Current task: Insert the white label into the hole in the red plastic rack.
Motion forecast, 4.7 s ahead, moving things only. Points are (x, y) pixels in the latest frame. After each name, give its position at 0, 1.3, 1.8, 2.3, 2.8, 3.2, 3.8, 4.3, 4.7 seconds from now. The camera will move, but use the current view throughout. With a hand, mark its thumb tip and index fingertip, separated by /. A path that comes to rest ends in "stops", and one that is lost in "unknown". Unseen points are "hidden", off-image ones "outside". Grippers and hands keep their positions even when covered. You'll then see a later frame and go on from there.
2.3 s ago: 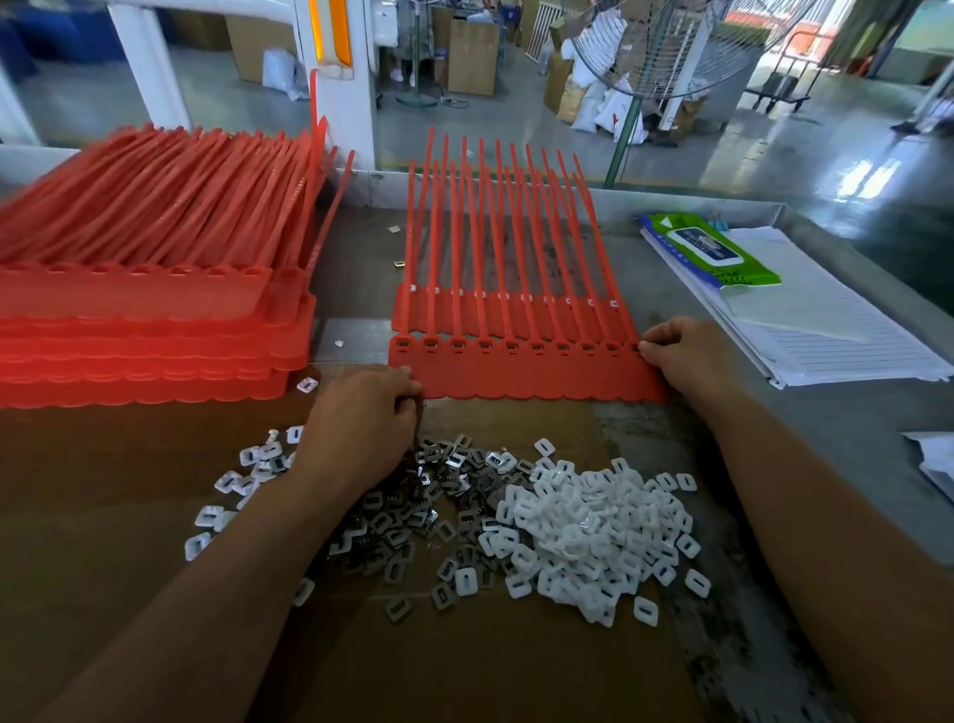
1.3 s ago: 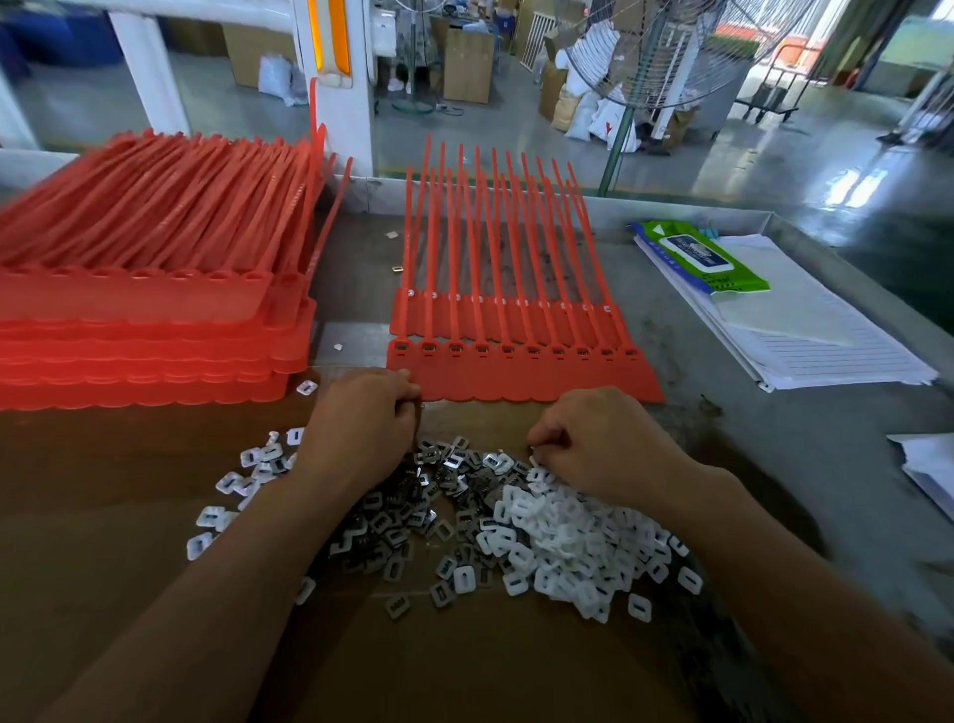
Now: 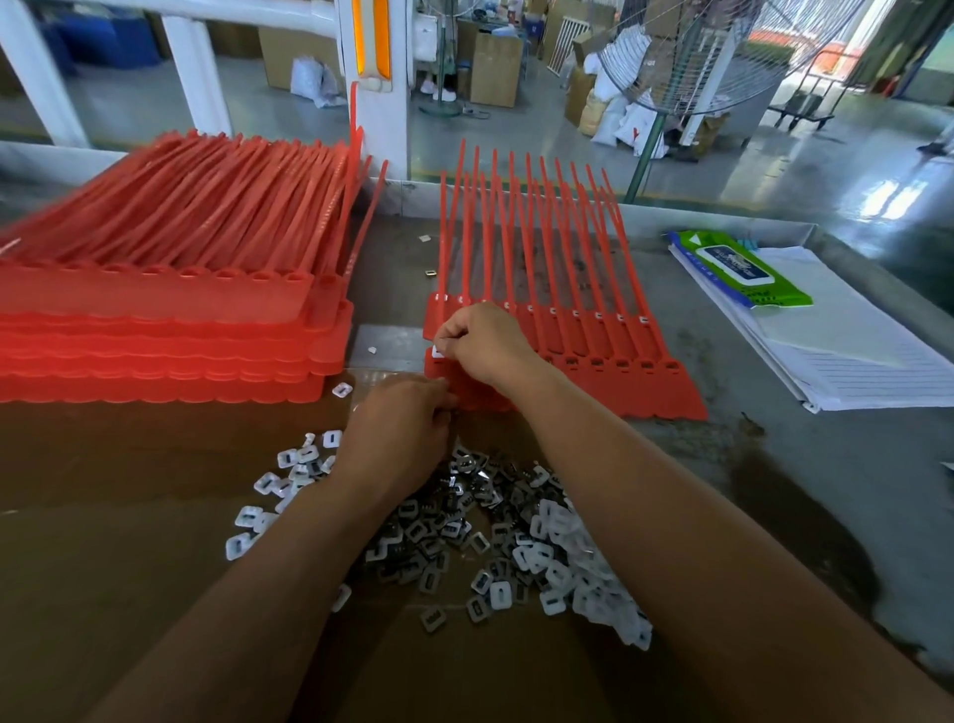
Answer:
white plastic label: hidden hidden hidden (570, 474) (567, 456) (520, 385) (465, 353) stops
left hand: (439, 404)/(457, 388) (437, 406)/(456, 395) (440, 401)/(458, 392) (439, 400)/(455, 384) (438, 400)/(456, 386) (439, 401)/(457, 387) (439, 404)/(452, 409) stops
right hand: (438, 342)/(431, 352) (438, 344)/(441, 343) (493, 397)/(492, 393) (565, 475)/(554, 465) (552, 445)/(553, 451) (508, 382)/(507, 375) (462, 346)/(455, 353) (461, 353)/(455, 351) (468, 353)/(470, 334)

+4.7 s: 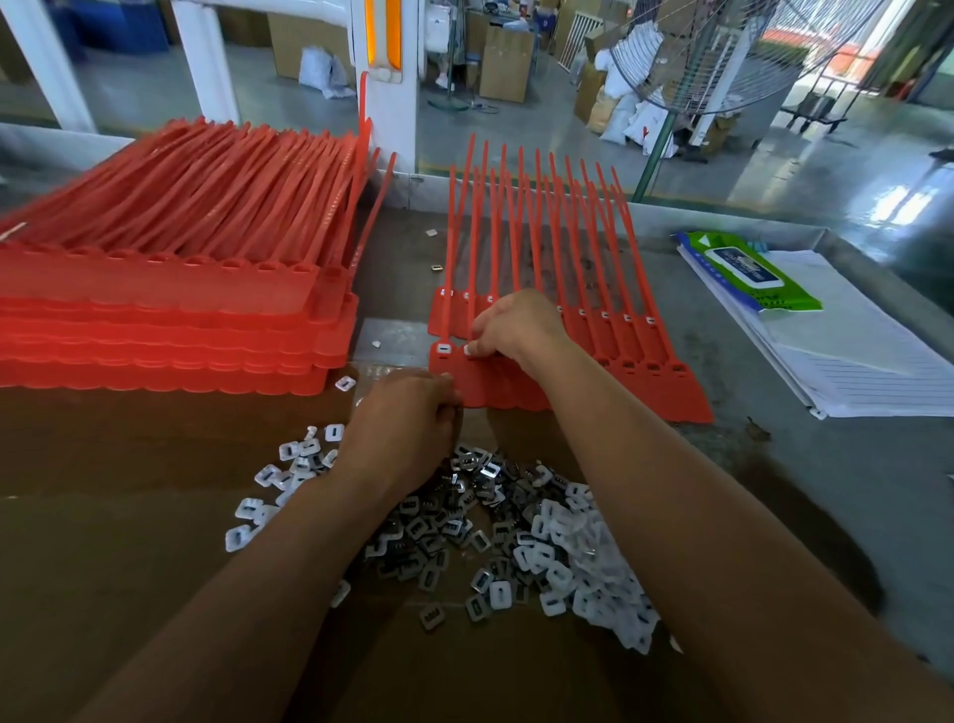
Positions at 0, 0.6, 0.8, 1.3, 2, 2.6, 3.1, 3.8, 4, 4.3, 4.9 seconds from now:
white plastic label: hidden hidden hidden hidden (595, 480) (598, 475) (564, 394) (503, 342) (500, 350) stops
left hand: (445, 397)/(458, 400) (445, 396)/(458, 390) (446, 395)/(459, 389) (444, 396)/(462, 385) (444, 393)/(460, 380) (441, 393)/(460, 378) (444, 394)/(462, 379) (444, 395)/(460, 389) stops
right hand: (473, 348)/(476, 329) (473, 337)/(480, 322) (459, 345)/(476, 341) (507, 363)/(506, 361) (584, 478)/(584, 468) (592, 470)/(602, 469) (553, 377)/(554, 392) (511, 339)/(502, 346) (509, 347)/(506, 353) (491, 345)/(487, 351) (492, 349)/(495, 336)

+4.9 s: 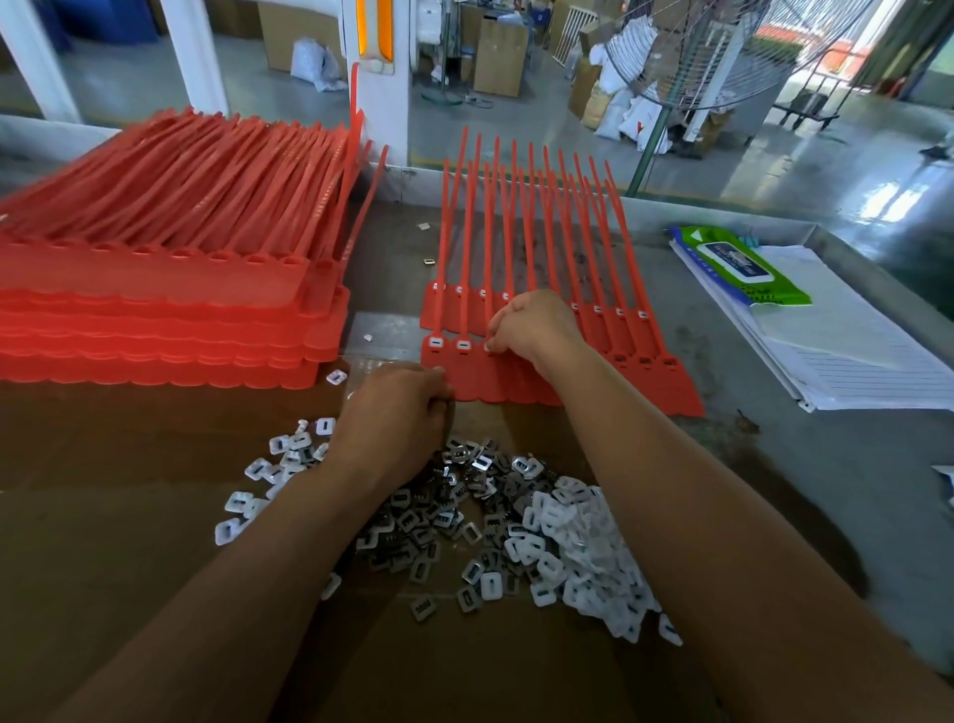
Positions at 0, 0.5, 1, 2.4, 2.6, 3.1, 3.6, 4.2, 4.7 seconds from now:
right hand: (484, 343)/(488, 331) (483, 343)/(489, 338) (543, 431)/(539, 424) (532, 337)/(522, 338) (519, 334)/(508, 335) (515, 343)/(507, 342) (518, 345)/(511, 335) (514, 343)/(511, 336) (553, 389)/(548, 387)

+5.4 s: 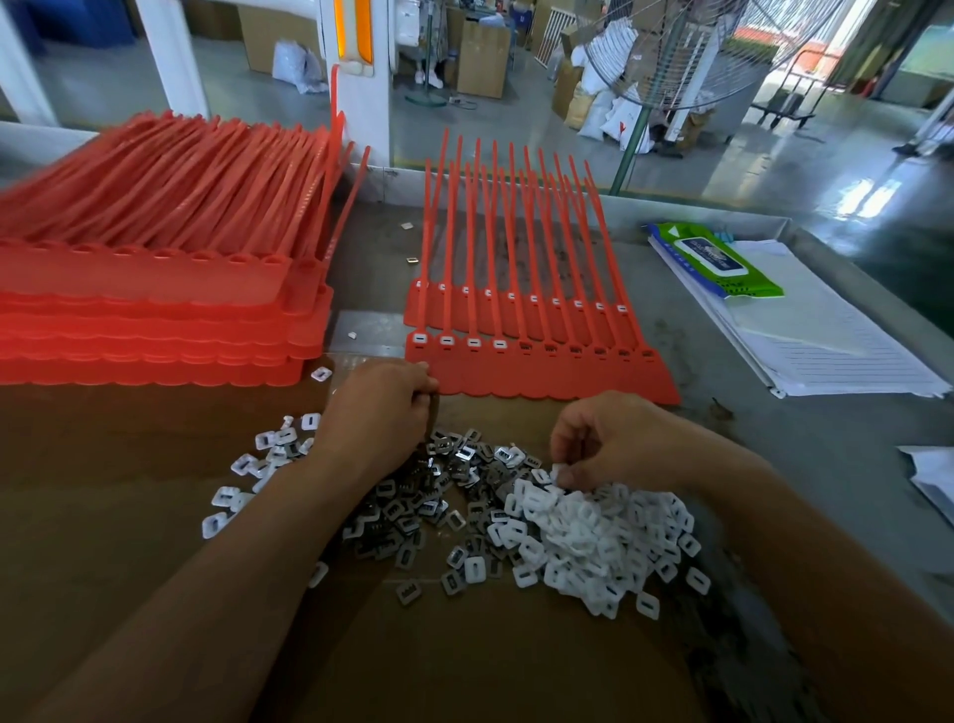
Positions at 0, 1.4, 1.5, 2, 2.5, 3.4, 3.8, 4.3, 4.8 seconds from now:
white plastic label: (558, 473) (524, 345) stops
white plastic label: hidden hidden hidden hidden hidden hidden (575, 473) (574, 414) (559, 339)
right hand: (545, 485)/(550, 465) (520, 340)/(513, 341) (519, 342)/(511, 342) (521, 346)/(524, 331) (519, 347)/(524, 337) (569, 461)/(568, 451) (565, 476)/(569, 467) (573, 423)/(565, 406) (559, 333)/(553, 333)

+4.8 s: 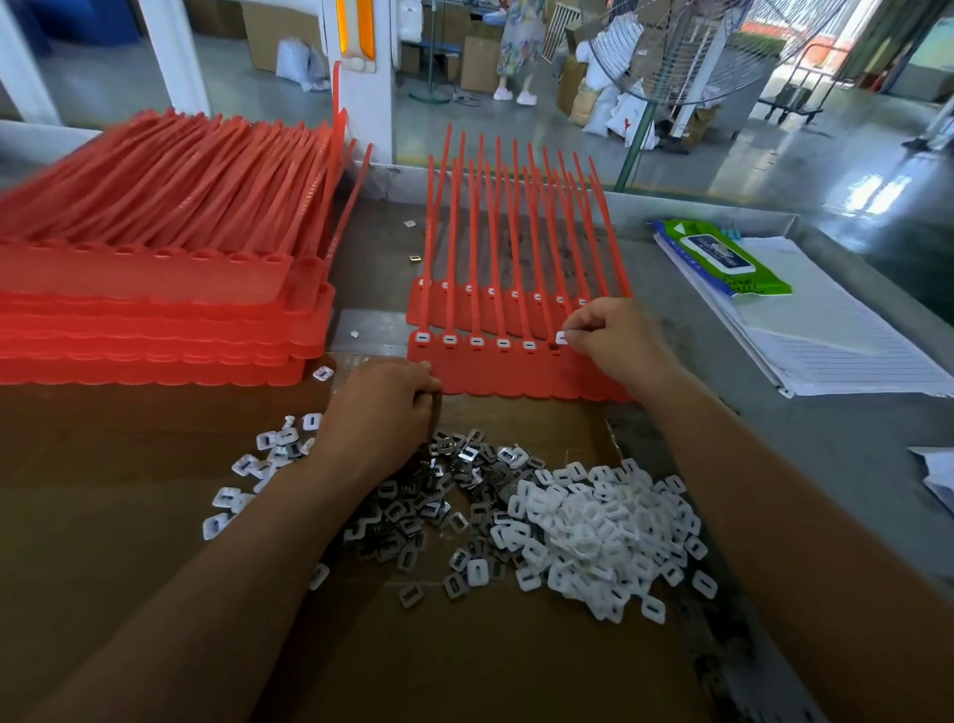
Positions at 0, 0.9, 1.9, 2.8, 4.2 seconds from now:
white plastic label: hidden hidden hidden (603, 469) (578, 347)
right hand: (563, 332)/(556, 332) (550, 346)/(541, 332) (566, 335)/(561, 321) (594, 479)/(597, 465) (572, 343)/(571, 341)

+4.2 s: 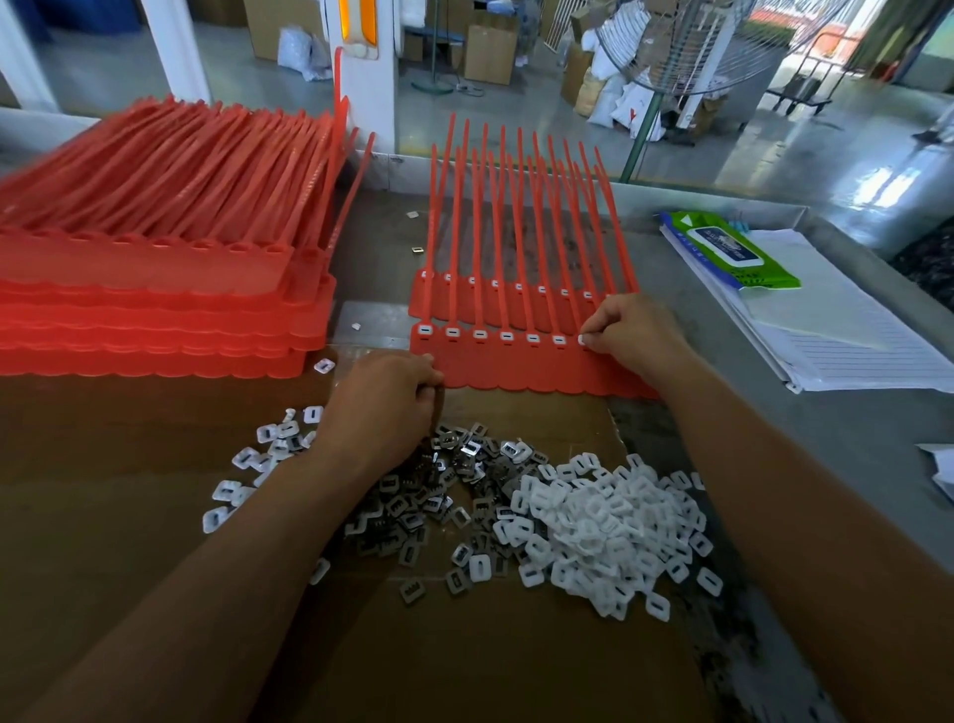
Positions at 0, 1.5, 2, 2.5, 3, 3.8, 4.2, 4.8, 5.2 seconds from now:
white plastic label: hidden hidden (579, 460) (603, 404) (615, 337) stops
right hand: (577, 335)/(576, 334) (584, 408)/(589, 409) (573, 457)/(579, 463) (594, 393)/(595, 396) (614, 326)/(608, 331) (600, 339)/(604, 337) (602, 342)/(605, 325) (605, 334)/(612, 328) (617, 356)/(614, 342)

